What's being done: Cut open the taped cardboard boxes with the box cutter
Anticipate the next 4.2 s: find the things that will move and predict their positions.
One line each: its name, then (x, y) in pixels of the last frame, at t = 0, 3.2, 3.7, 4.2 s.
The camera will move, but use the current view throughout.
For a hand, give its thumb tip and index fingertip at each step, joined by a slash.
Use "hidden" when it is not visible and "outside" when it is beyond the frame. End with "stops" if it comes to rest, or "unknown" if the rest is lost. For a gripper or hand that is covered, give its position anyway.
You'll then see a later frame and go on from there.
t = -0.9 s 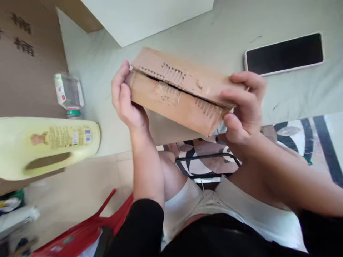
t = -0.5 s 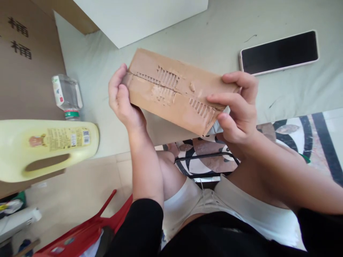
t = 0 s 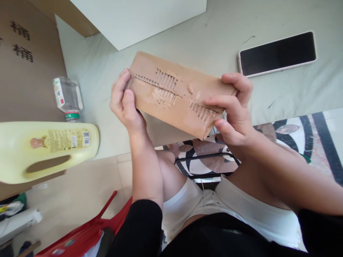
small cardboard box with torn tape marks: (180, 95) (156, 91) (148, 97) (151, 96)
right hand: (214, 125)/(202, 104) (191, 132)/(179, 112) (189, 133)/(177, 119) (198, 123)/(188, 110)

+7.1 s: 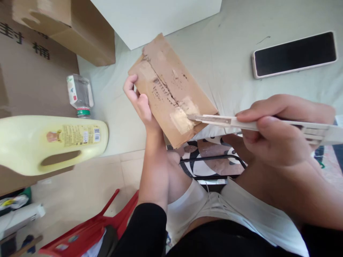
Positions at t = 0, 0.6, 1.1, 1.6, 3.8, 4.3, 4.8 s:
small cardboard box with torn tape marks: (170, 91) (174, 91) (176, 88) (163, 84) (187, 81) (174, 94) (169, 84)
white box cutter: (263, 126) (264, 132) (268, 131) (271, 98) hidden hidden hidden
left hand: (142, 93)/(137, 80) (137, 86)/(137, 76) (141, 90)/(134, 75) (156, 122)/(123, 92) unknown
right hand: (244, 120)/(232, 125) (249, 129)/(239, 135) (253, 123)/(236, 128) (329, 119)/(261, 93) (252, 76)/(244, 96) (250, 77)/(238, 95) (225, 82)/(229, 88)

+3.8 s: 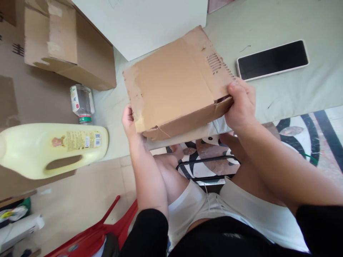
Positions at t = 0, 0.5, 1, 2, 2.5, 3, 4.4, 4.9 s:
small cardboard box with torn tape marks: (177, 87) (166, 99) (162, 91) hidden hidden hidden hidden hidden
small cardboard box with tape patches: (70, 46) (70, 46) (70, 46) (70, 46) (70, 46) (70, 46) (166, 108) (173, 108)
right hand: (231, 81)/(228, 99) (229, 82)/(223, 98) (211, 86)/(216, 92) unknown

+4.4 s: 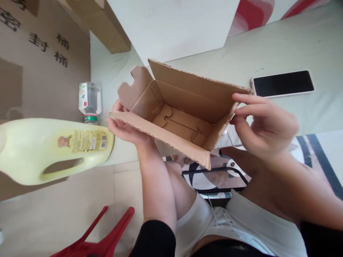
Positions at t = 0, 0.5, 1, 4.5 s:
small cardboard box with tape patches: (180, 114) (187, 115) (189, 115) (189, 98)
white box cutter: (224, 114) (224, 114) (224, 114) (289, 149)
left hand: (97, 116)/(126, 105) (147, 100)/(148, 105) (155, 102)/(153, 94) (186, 112)/(184, 100)
right hand: (232, 120)/(231, 120) (236, 125)/(246, 109) (232, 137)/(226, 117) (266, 146)/(257, 144)

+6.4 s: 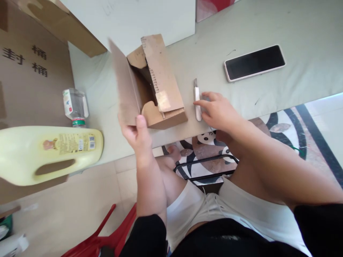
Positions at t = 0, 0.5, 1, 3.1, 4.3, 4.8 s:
small cardboard box with tape patches: (150, 84) (164, 85) (167, 79) (156, 90) hidden hidden
white box cutter: (197, 101) hidden hidden hidden (190, 107) (190, 107)
left hand: (139, 118)/(125, 102) (135, 113)/(136, 118) unknown
right hand: (204, 111)/(194, 104) (188, 109)/(183, 91) (190, 109)/(190, 99) (200, 89)/(206, 94) unknown

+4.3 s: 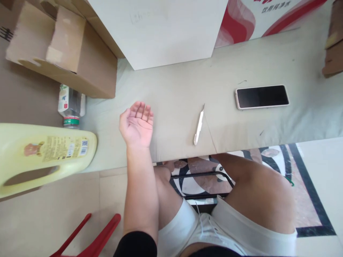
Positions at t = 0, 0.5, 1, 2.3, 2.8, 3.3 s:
small cardboard box with shiny tape and torn seam: (67, 54) (67, 54) (67, 54) (167, 117) (171, 109) (168, 116)
left hand: (127, 107)/(137, 104) (130, 100)/(139, 100) (104, 113)/(113, 111) (76, 126)/(109, 110) (94, 119)/(128, 114) (119, 112)/(123, 111)

